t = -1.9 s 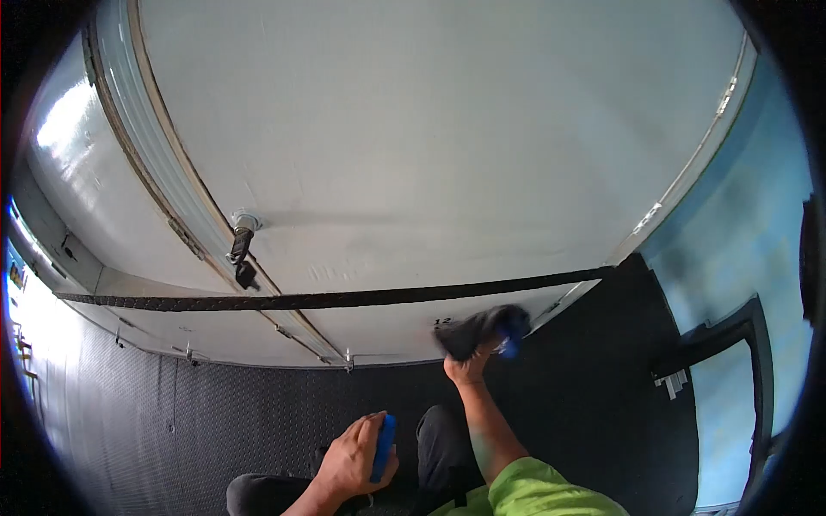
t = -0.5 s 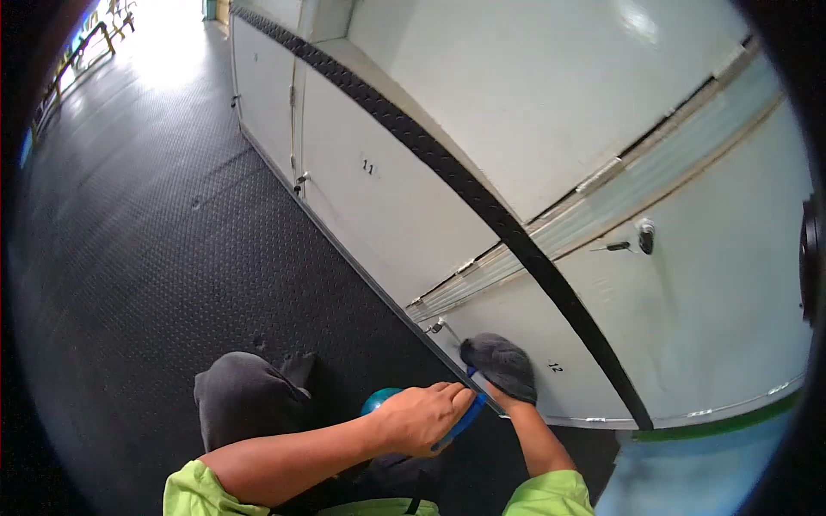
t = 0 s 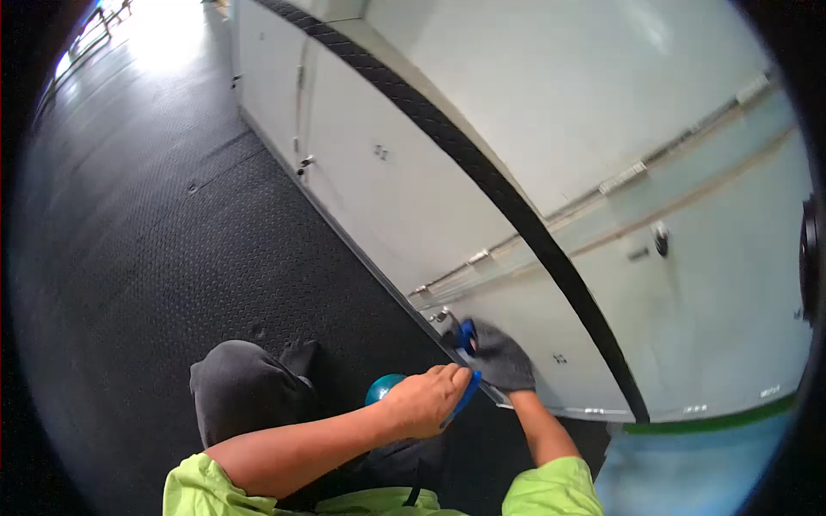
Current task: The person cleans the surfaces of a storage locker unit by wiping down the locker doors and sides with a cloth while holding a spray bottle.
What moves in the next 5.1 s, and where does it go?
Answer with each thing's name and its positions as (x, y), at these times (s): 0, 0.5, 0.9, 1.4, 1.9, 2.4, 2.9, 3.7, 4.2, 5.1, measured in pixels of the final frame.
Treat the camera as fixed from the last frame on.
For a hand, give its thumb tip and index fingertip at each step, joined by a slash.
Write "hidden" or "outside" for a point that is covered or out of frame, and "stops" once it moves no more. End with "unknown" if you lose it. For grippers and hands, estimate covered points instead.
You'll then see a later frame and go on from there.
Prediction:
blue and grey cloth: (494, 353) (491, 364) (454, 309) (431, 300) (439, 343) (453, 342) (456, 344) (516, 388) (541, 417) (529, 437)
teal spray bottle with blue trigger: (400, 397) (370, 389) (366, 382) (361, 387) (389, 383) (415, 418) (430, 407) (446, 415) (460, 417) (470, 421)
left hand: (448, 414)/(460, 377) (427, 406)/(440, 362) (427, 384)/(433, 358) (420, 389)/(425, 366) (430, 406)/(443, 363) (429, 404)/(447, 371) (438, 397)/(455, 375) (453, 404)/(477, 379) (463, 402)/(494, 383) (490, 420)/(509, 389)
right hand: (471, 347)/(470, 328) (470, 353)/(470, 344) (438, 308)/(441, 299) (418, 309)/(423, 294) (426, 363)/(429, 346) (462, 342)/(457, 330) (472, 347)/(469, 331) (520, 383)/(522, 389) (544, 422)/(547, 416) (542, 448)/(542, 433)

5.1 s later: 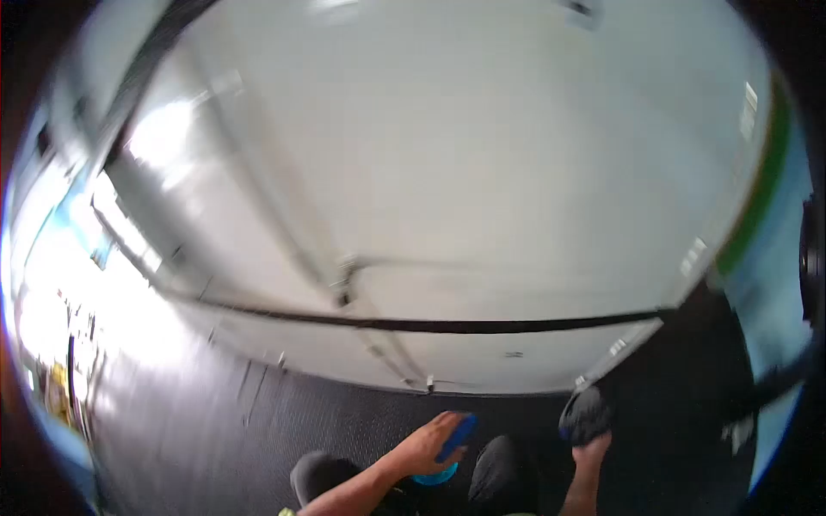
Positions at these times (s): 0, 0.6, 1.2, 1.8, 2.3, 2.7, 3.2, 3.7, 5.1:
blue and grey cloth: (585, 417) (515, 412) (151, 509) hidden hidden hidden hidden hidden hidden
teal spray bottle with blue trigger: (440, 462) (396, 463) hidden hidden hidden hidden hidden hidden hidden
left hand: (463, 451)/(466, 417) (419, 456)/(441, 416) unknown
right hand: (606, 415)/(595, 403) (567, 394)/(541, 403) outside/(148, 482) unknown

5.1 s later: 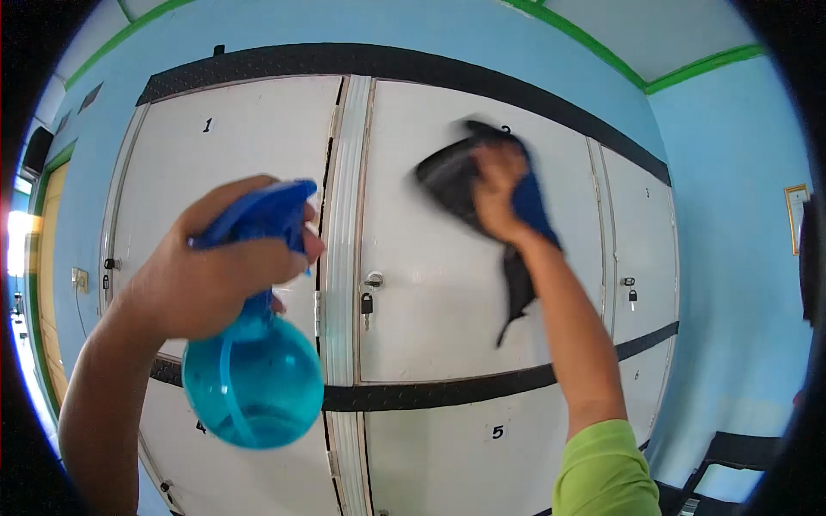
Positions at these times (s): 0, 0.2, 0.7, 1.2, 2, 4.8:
blue and grey cloth: (488, 200) (608, 244) (609, 246) (607, 263) (569, 330) (563, 394)
teal spray bottle with blue trigger: (254, 355) (262, 419) (286, 478) (316, 509) outside outside
left hand: (304, 265)/(305, 221) (293, 364)/(313, 258) (300, 438)/(302, 364) outside/(305, 457) outside/(281, 485) outside
right hand: (485, 181)/(478, 151) (583, 199)/(590, 188) (584, 208)/(597, 191) (587, 240)/(591, 211) (559, 312)/(573, 278) (554, 391)/(574, 360)

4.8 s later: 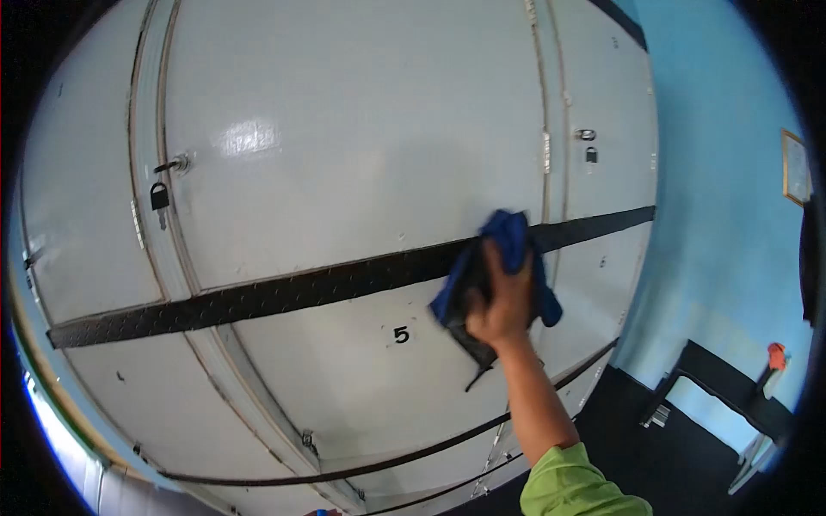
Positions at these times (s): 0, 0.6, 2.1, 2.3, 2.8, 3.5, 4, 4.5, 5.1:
blue and grey cloth: (493, 286) (524, 323) (395, 465) (360, 485) (310, 482) (568, 328) (527, 311) (508, 378) (529, 421)
teal spray bottle with blue trigger: (323, 512) outside (350, 500) (342, 512) outside (331, 513) outside outside (479, 475)
left hand: outside/(330, 515) outside (350, 483)/(331, 459) (341, 497)/(322, 470) (301, 511)/(287, 483) (334, 506)/(323, 477) outside/(345, 486) (393, 507)/(389, 472) (492, 463)/(502, 432)
right hand: (480, 281)/(507, 238) (506, 320)/(530, 275) (395, 447)/(380, 439) (331, 443)/(331, 445) (307, 437)/(308, 451) (593, 347)/(600, 303) (465, 311)/(487, 270) (577, 315)/(557, 305) (574, 392)/(564, 374)

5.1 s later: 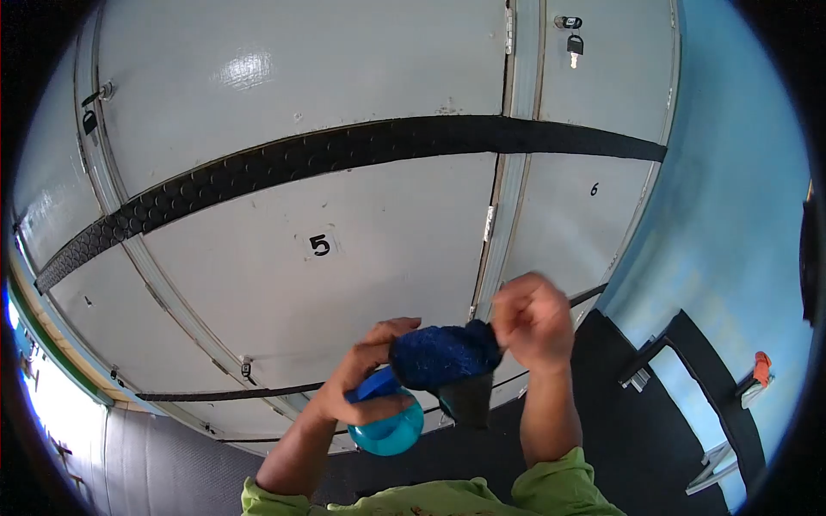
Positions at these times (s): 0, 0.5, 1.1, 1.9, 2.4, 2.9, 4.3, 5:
blue and grey cloth: (448, 364) (475, 354) (466, 357) (364, 270) (213, 313) (190, 317) (338, 399) (246, 376)
teal spray bottle with blue trigger: (385, 417) (374, 416) (443, 418) (220, 489) (170, 499) (167, 484) (211, 460) (193, 444)
left hand: (403, 405)/(420, 369) (441, 407)/(464, 353) (515, 411)/(515, 377) (222, 469)/(207, 424) (170, 487)/(159, 453) (168, 471)/(162, 441) (212, 451)/(205, 420) (194, 433)/(188, 395)
right hand: (510, 340)/(499, 311) (427, 383)/(430, 369) (498, 362)/(496, 349) (351, 281)/(359, 254) (214, 308)/(205, 270) (185, 339)/(176, 321) (326, 406)/(320, 395) (240, 369)/(245, 367)

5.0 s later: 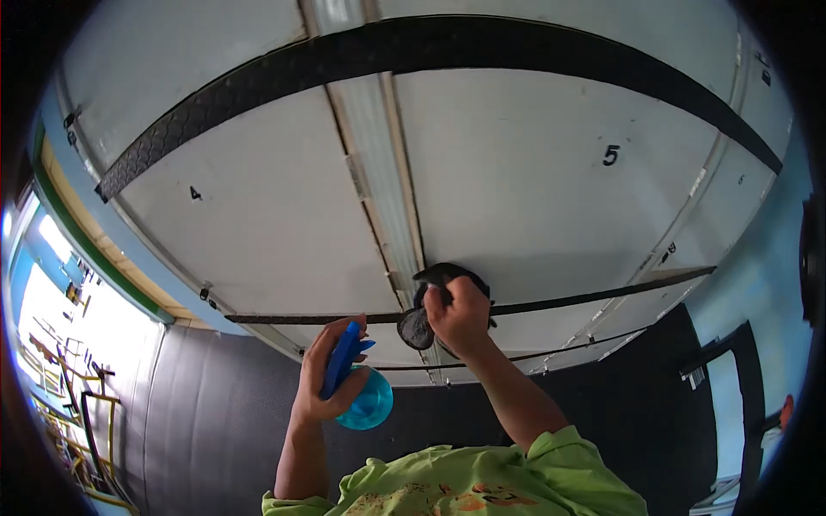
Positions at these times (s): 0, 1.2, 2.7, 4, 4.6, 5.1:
blue and grey cloth: (439, 297) (555, 307) (558, 313) (430, 351) (440, 350) (481, 327)
teal spray bottle with blue trigger: (359, 391) (357, 407) (500, 399) (402, 447) (451, 407) (464, 410)
left hand: (363, 375)/(358, 322) (361, 386)/(356, 351) (503, 382)/(497, 356) (402, 426)/(396, 408) (452, 402)/(450, 390) (468, 414)/(468, 398)
right hand: (431, 288)/(440, 286) (545, 291)/(569, 289) (516, 314)/(533, 300) (416, 366)/(407, 347) (430, 366)/(425, 360) (463, 331)/(462, 319)

